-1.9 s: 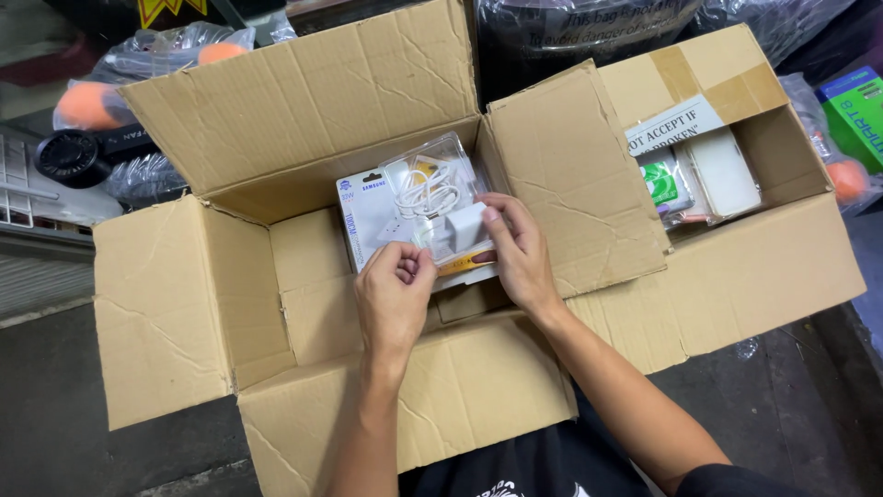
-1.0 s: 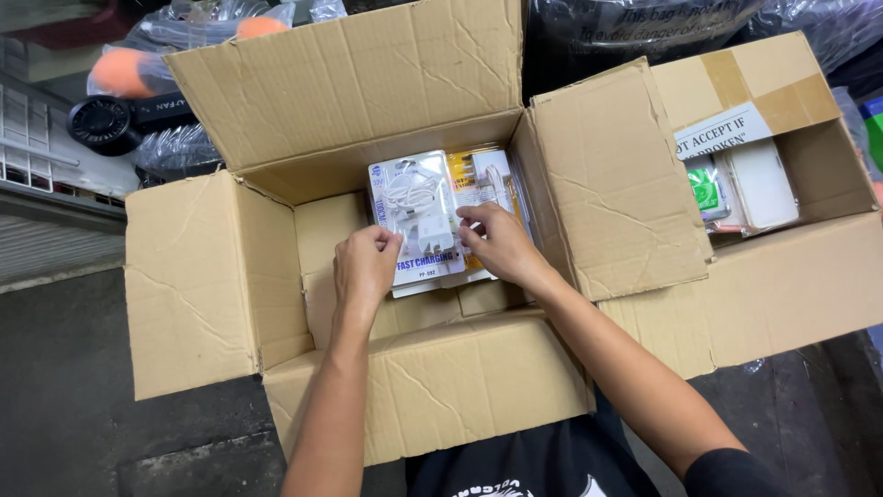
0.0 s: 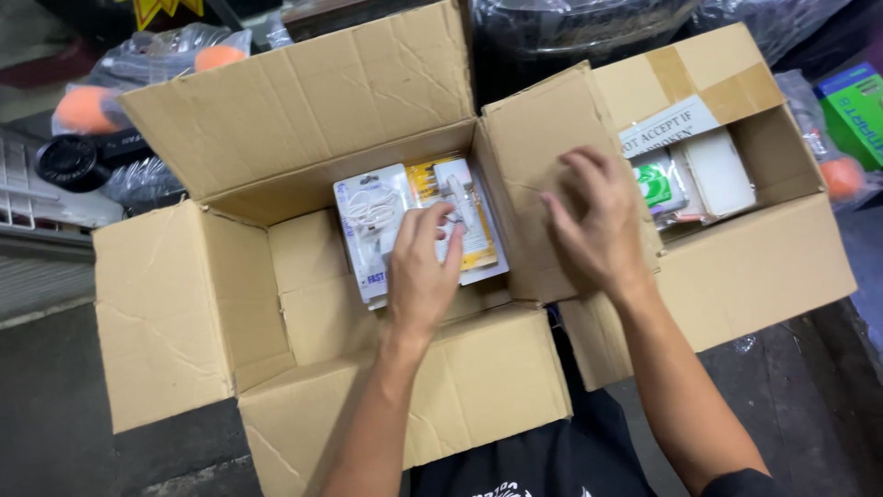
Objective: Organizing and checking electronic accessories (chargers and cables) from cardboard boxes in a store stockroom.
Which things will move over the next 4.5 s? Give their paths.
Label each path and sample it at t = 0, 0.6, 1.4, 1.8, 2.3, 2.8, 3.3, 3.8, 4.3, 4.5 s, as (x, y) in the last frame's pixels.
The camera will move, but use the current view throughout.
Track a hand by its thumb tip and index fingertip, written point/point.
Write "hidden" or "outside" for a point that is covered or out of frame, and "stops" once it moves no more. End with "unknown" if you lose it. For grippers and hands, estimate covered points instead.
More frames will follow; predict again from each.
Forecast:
plain cardboard box: (359, 260) (378, 250) (369, 268) (359, 267) (367, 253) stops
taped cardboard box with warning label: (697, 191) (717, 188) (734, 192) (707, 194) (700, 178) (670, 163) (664, 173) (664, 170) (670, 166) (673, 168)
floral phone case in pink-topped packet: hidden hidden (579, 236) (579, 236) (586, 221) (572, 247) (561, 267) (561, 267) (588, 265) (591, 262)
purple phone case in green-topped packet: (655, 186) (655, 186) (655, 206) (654, 207) (654, 207) (680, 201) (711, 194) (711, 194) (704, 194) (711, 213)
phone case in green-topped packet: hidden hidden hidden hidden hidden (612, 167) (612, 167) (630, 197) (677, 188) (683, 213)
dark phone case in orange-topped packet: hidden hidden hidden hidden hidden (555, 171) (533, 186) (556, 229) (574, 225) (582, 223)
left hand: (457, 229)/(446, 207) (645, 251)/(593, 182) (507, 281)/(464, 240) (498, 261)/(458, 233) (565, 214)/(554, 180) (603, 209)/(574, 191) (573, 180)/(549, 167) (587, 181)/(563, 159) (641, 209)/(630, 188) (655, 222)/(645, 205)
right hand: (546, 198)/(564, 159) (612, 208)/(613, 216) (609, 210)/(598, 201) (619, 201)/(616, 161) (652, 136)/(656, 89) (616, 126)/(625, 55) (605, 144)/(613, 59) (625, 133)/(629, 60) (645, 131)/(645, 82) (645, 185)/(630, 167)

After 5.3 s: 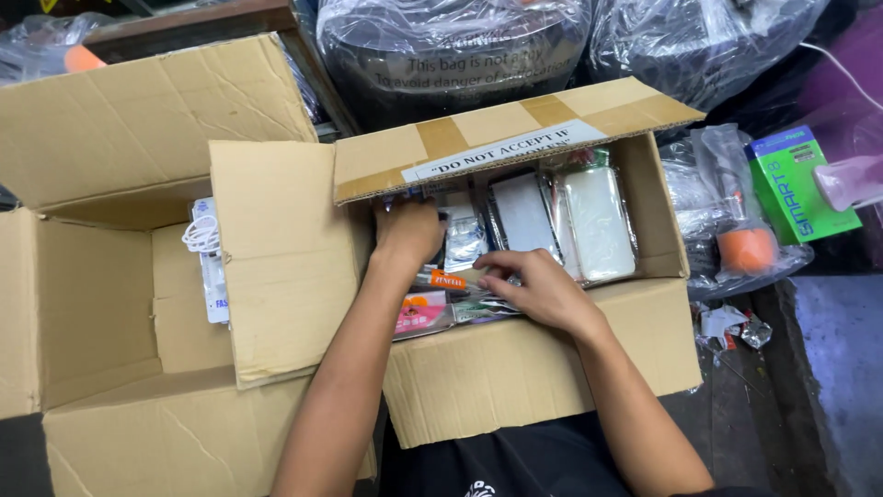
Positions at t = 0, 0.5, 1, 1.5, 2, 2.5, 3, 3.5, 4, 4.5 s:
blue and white Vivo charger pack: (465, 232) (465, 232) (465, 232) (465, 232) (461, 230) (464, 234) (465, 233) (467, 234) (433, 210) (388, 218)
floral phone case in pink-topped packet: (421, 315) (399, 323) (377, 331) (422, 321) stops
black marbled phone case packet: (421, 242) (451, 281) (450, 292) (426, 288) stops
left hand: (446, 224)/(431, 211) (480, 303)/(457, 263) (463, 319)/(447, 280) (424, 258)/(429, 246) (425, 219)/(428, 211) (437, 203)/(435, 217) (435, 205)/(438, 214) (449, 211)/(433, 213) (418, 217)/(406, 217) (372, 224)/(367, 223)
right hand: (484, 283)/(479, 268) (480, 274)/(475, 261) (487, 239)/(493, 202) (466, 250)/(465, 123) (463, 234)/(458, 122) (465, 214)/(458, 131) (466, 213)/(458, 133) (472, 209)/(463, 134) (475, 194)/(475, 149) (434, 278)/(447, 202)

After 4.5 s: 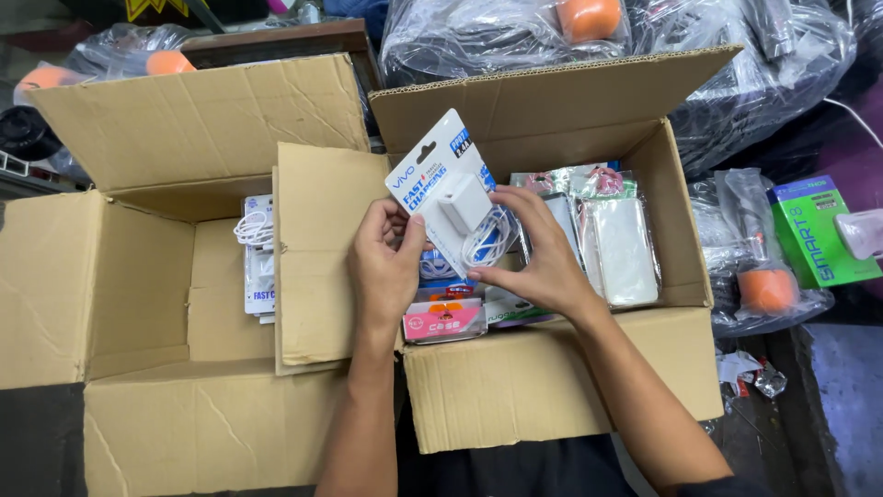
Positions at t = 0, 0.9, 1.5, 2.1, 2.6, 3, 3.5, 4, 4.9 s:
blue and white Vivo charger pack: (453, 202) (434, 259) (429, 257) (454, 257) (456, 322) (346, 321) (363, 272) (319, 240) (420, 233)
plain cardboard box: (237, 276) (218, 278) (222, 277) (212, 272) (218, 273) (223, 275) (246, 268) stops
left hand: (419, 216)/(415, 214) (289, 282)/(257, 252) (313, 288)/(290, 250) (361, 297)/(343, 247) (412, 302)/(397, 248) (408, 291)/(412, 269) (358, 277)/(375, 256) (328, 277)/(329, 242) (432, 319)/(387, 265)
right hand: (474, 271)/(493, 200) (464, 265)/(457, 237) (468, 270)/(458, 235) (493, 260)/(462, 247) (496, 327)/(489, 291) (387, 321)/(430, 301) (387, 277)/(427, 271) (420, 272)/(420, 258) (452, 279)/(446, 262)

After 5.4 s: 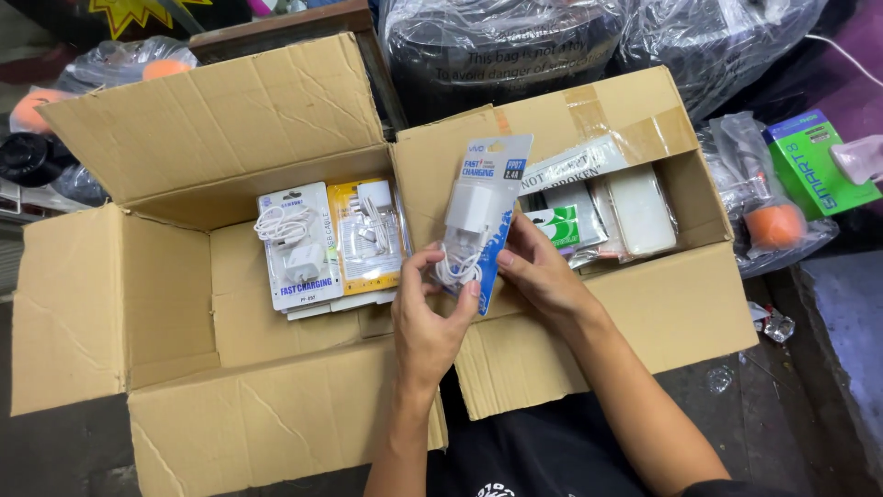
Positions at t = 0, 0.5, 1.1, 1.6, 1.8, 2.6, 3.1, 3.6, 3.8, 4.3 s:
blue and white Vivo charger pack: (481, 221) (485, 215) (500, 210) (457, 211) (442, 227) (457, 240) (469, 239) stops
left hand: (474, 284)/(438, 253) (504, 293)/(461, 257) (521, 289)/(480, 254) (448, 256)/(429, 227) (421, 251)/(423, 234) (391, 232)/(364, 204) (400, 214)/(390, 210) (412, 195)/(395, 200) (401, 204)/(393, 202) (402, 206)/(393, 207)
right hand: (500, 252)/(485, 220) (522, 254)/(473, 199) (535, 255)/(477, 206) (459, 282)/(486, 193) (468, 272)/(496, 193) (487, 314)/(528, 216) (494, 316)/(537, 218) (491, 321)/(545, 222) (493, 320)/(543, 222) (494, 324)/(536, 232)

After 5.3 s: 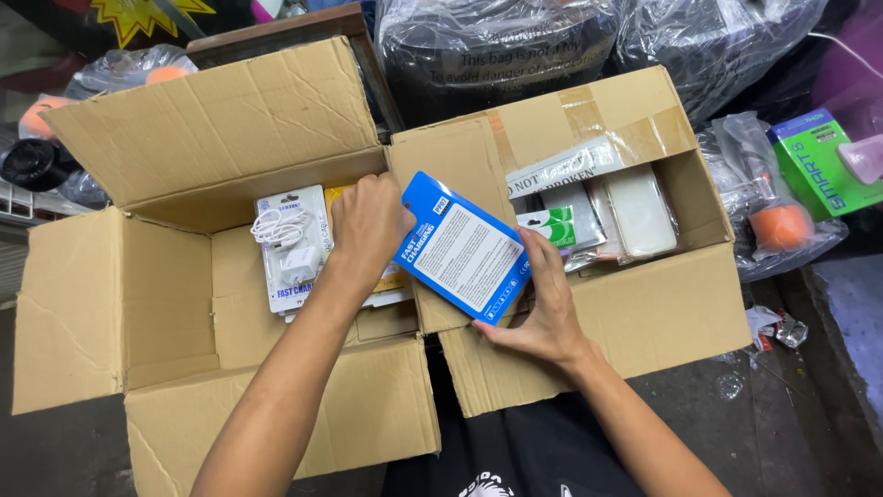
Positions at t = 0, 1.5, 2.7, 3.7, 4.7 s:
blue and white Vivo charger pack: (462, 250) (472, 242) (471, 238) (480, 243) (475, 249)
left hand: (393, 208)/(385, 204) (406, 221)/(390, 224) (407, 216)/(404, 225) (407, 237)/(411, 225) (406, 232)/(397, 236)
right hand: (480, 325)/(525, 227) (489, 303)/(529, 214) (498, 306)/(540, 205) (515, 313)/(533, 205) (506, 312)/(532, 208)

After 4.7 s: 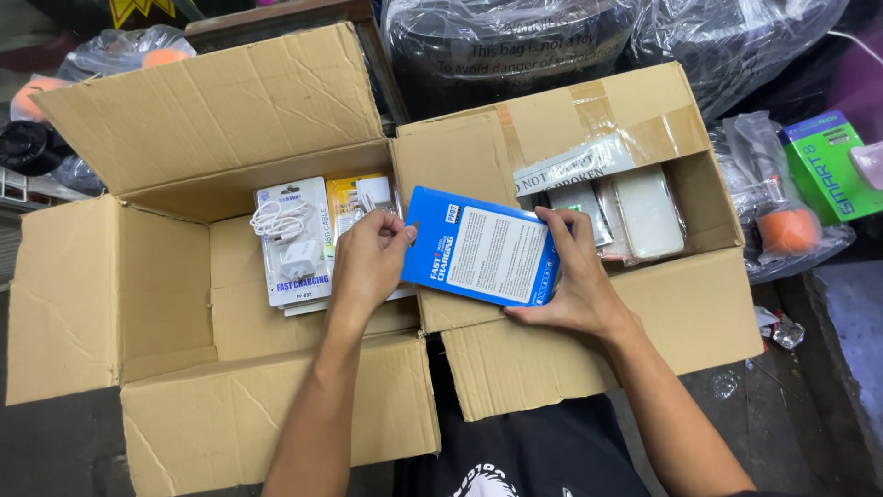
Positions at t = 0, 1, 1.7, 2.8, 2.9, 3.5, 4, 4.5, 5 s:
blue and white Vivo charger pack: (481, 248) (481, 241) (472, 244) (471, 246) (455, 242) (447, 252) (456, 247) (462, 227) (453, 233)
left hand: (410, 230)/(401, 233) (406, 216)/(397, 212) (394, 217)/(391, 219) (387, 224)/(383, 218) (359, 220)/(357, 210) (326, 232)/(317, 215) (394, 282)/(396, 266) (393, 240)/(403, 233) (390, 231)/(392, 215)
right hand: (511, 314)/(541, 208) (510, 309)/(547, 208) (511, 309)/(543, 209) (551, 259)/(556, 269) (555, 259)/(561, 271) (559, 256)/(561, 263) (585, 256)/(587, 270) (580, 262)/(584, 276) (576, 276)/(580, 292)

